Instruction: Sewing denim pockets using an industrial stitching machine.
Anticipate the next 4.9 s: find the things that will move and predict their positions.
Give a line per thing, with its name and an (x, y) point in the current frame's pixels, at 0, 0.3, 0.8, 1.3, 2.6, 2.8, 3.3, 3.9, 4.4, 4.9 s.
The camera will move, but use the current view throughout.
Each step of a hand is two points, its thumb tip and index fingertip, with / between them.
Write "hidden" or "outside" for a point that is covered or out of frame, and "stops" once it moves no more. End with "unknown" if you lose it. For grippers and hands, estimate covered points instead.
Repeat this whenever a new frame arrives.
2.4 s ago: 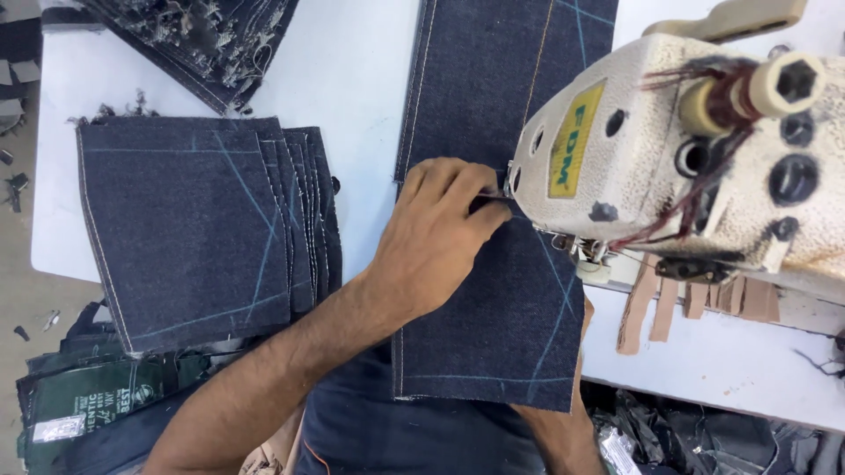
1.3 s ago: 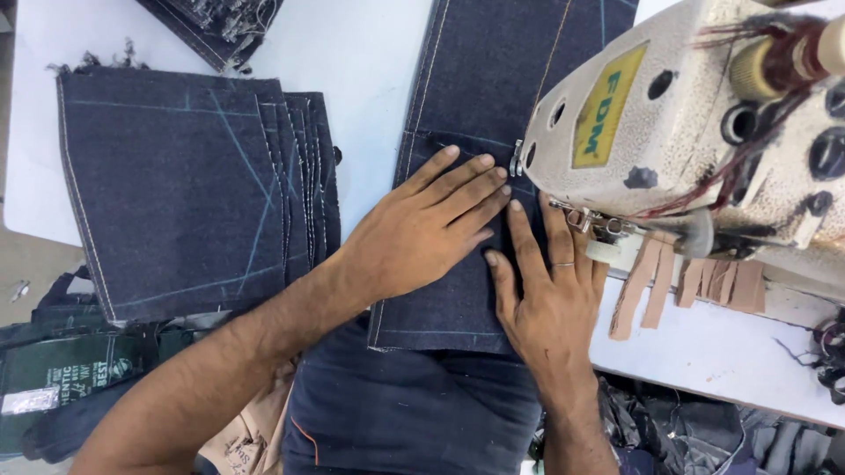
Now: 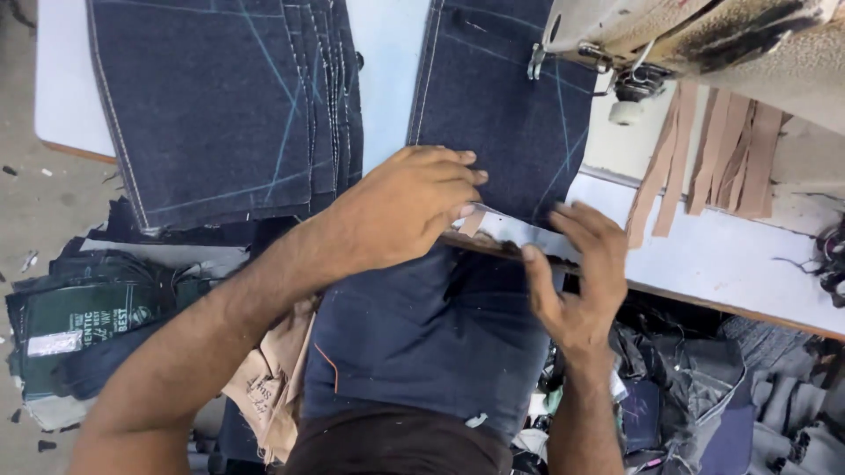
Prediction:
chalk-marked denim pocket piece: (499, 116) (506, 114) (503, 127) (494, 135) (492, 141) (491, 141) (493, 113) (495, 80) (500, 49) outside
left hand: (461, 211)/(473, 199) (462, 211)/(477, 201) (468, 217)/(493, 204) (454, 239)/(468, 231) (451, 237)/(467, 223) (451, 242)/(463, 227) (469, 246)/(471, 222) (460, 227)/(481, 211) (463, 198)/(488, 180) (490, 140)/(507, 122)
right hand: (522, 250)/(541, 224) (464, 272)/(478, 243) (461, 267)/(475, 236) (468, 265)/(478, 248) (477, 269)/(484, 250) (498, 262)/(518, 241) (491, 256)/(502, 222) (482, 260)/(501, 218) (485, 233)/(507, 189) (507, 175)/(532, 132)

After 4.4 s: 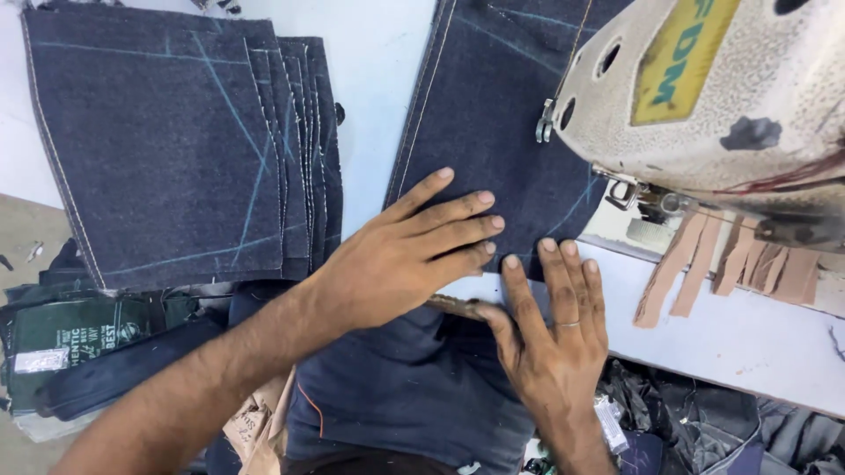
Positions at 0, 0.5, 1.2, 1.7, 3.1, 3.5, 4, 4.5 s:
chalk-marked denim pocket piece: (499, 145) (503, 89) (561, 2) outside stops
tan fabric strip: hidden hidden hidden hidden hidden hidden (758, 329) (553, 380)
left hand: (459, 271)/(488, 253) (490, 211)/(509, 191) (528, 125)/(543, 104) (480, 286)/(494, 265) (472, 284)/(489, 259) (683, 228)/(754, 190) (737, 204)/(742, 188) (708, 258)/(741, 214)
right hand: (483, 306)/(508, 264) (508, 248)/(538, 206) (551, 170)/(576, 152) (751, 229)/(756, 214) (761, 150)/(801, 110) (763, 182)/(781, 178) (822, 390)/(827, 384) (614, 368)/(614, 353)

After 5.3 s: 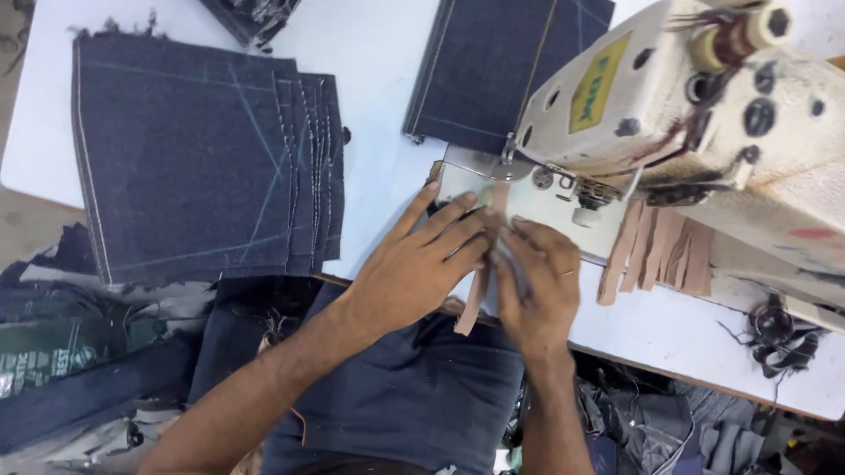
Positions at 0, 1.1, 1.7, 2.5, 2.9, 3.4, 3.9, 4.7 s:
chalk-marked denim pocket piece: (182, 158) (190, 172) (415, 226) (393, 264) (415, 297) (452, 281) (447, 271) (450, 272)
tan fabric strip: (483, 261) (468, 262) (476, 233) (487, 197) (485, 193) (484, 193) (479, 200) hidden
left hand: (465, 269)/(483, 241) (95, 144)/(64, 136) (380, 198)/(376, 144) (410, 187)/(445, 158) (438, 247)/(432, 222) (472, 229)/(472, 201) (461, 202)/(467, 195) (465, 189)/(480, 174)
right hand: (503, 249)/(514, 222) (446, 272)/(483, 223) (474, 282)/(490, 224) (467, 292)/(486, 235) (445, 280)/(477, 215) (459, 276)/(470, 233) (475, 290)/(483, 264) (473, 289)/(487, 256)

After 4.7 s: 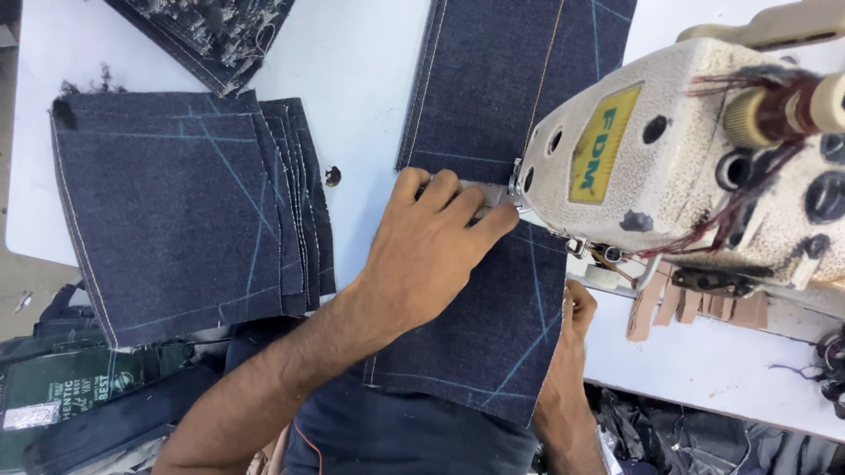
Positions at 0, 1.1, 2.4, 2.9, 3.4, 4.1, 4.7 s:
chalk-marked denim pocket piece: (473, 314) (474, 290) (473, 260) (477, 242) (475, 252) (469, 243) (472, 245)
left hand: (485, 227)/(502, 208) (470, 266)/(497, 233) (480, 228)/(504, 198) (439, 343)/(461, 321) (448, 337)/(462, 317) (435, 340)/(449, 321) (441, 341)/(450, 328)
right hand: (500, 323)/(514, 287) (566, 315)/(590, 268) (501, 250)/(525, 206) (504, 364)/(505, 333) (454, 378)/(464, 365) (456, 360)/(470, 345) (462, 357)/(470, 346)

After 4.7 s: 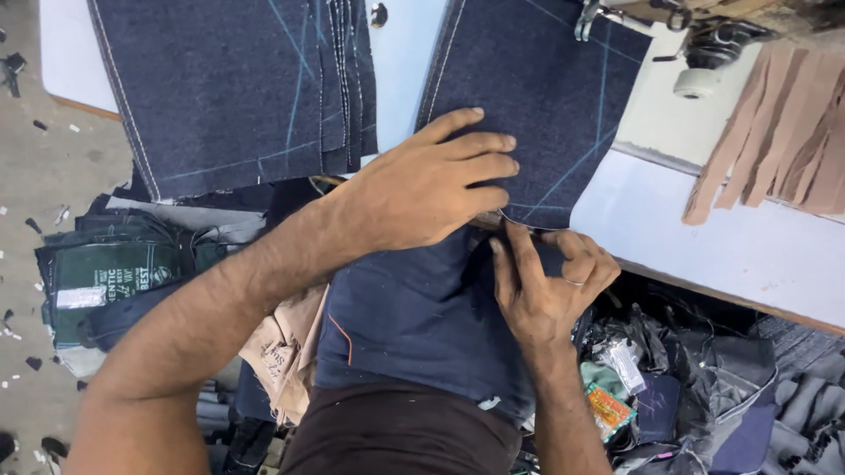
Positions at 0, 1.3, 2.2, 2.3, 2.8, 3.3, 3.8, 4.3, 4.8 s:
chalk-marked denim pocket piece: (528, 99) (524, 79) (540, 2) outside outside outside outside outside outside
left hand: (483, 207)/(494, 197) (477, 217)/(503, 200) (479, 196)/(508, 177) (479, 183)/(512, 163) (507, 103)/(540, 90) (546, 27)/(566, 14) (556, 1)/outside outside outside
right hand: (501, 241)/(513, 223) (516, 237)/(529, 211) (508, 233)/(532, 190) (512, 221)/(537, 178) (539, 155)/(570, 104) (567, 78)/(602, 31) (579, 60)/(617, 26) (794, 87)/(827, 85) (792, 60)/outside

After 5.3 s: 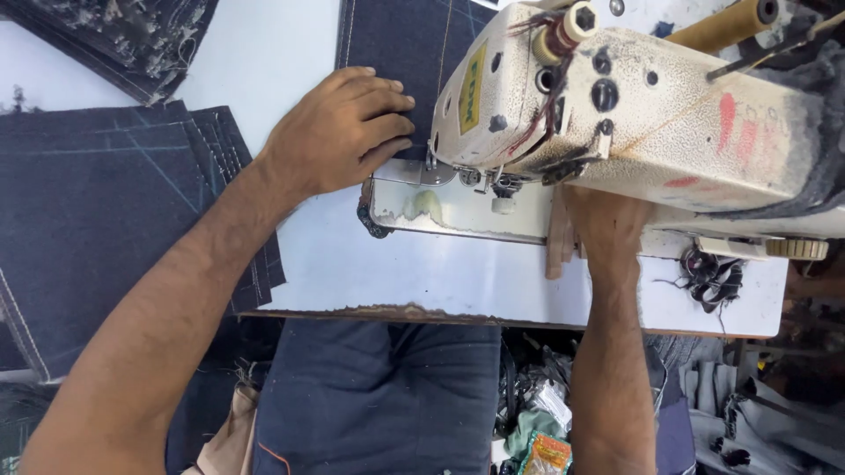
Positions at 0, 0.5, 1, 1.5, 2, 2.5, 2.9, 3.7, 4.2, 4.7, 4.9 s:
chalk-marked denim pocket piece: (407, 59) (405, 80) (375, 96) stops
chalk-marked denim pocket piece: (90, 224) (90, 224) (90, 224) (90, 224) (90, 224) (142, 243) (186, 258) (361, 301) (372, 309) (399, 299) (401, 301)
tan fabric strip: hidden (497, 317) (442, 285) (431, 252) (413, 266) (417, 267) (444, 289) (419, 205) (420, 215) stops
left hand: (400, 146)/(404, 130) (398, 138)/(402, 121) (423, 265)/(429, 241) (424, 201)/(434, 184) (426, 195)/(427, 175) (71, 236)/outside (89, 242)/(43, 226) (322, 254)/(293, 202) (364, 237)/(367, 222) (400, 227)/(412, 213) (399, 222)/(415, 209)
right hand: (565, 162)/(592, 136) (507, 258)/(499, 255) (443, 233)/(432, 240) (431, 239)/(438, 242) (414, 267)/(421, 221) (409, 273)/(423, 228) (437, 287)/(453, 241) (421, 293)/(427, 250) (407, 298)/(422, 245) (405, 315)/(412, 262) (412, 318)/(414, 276)

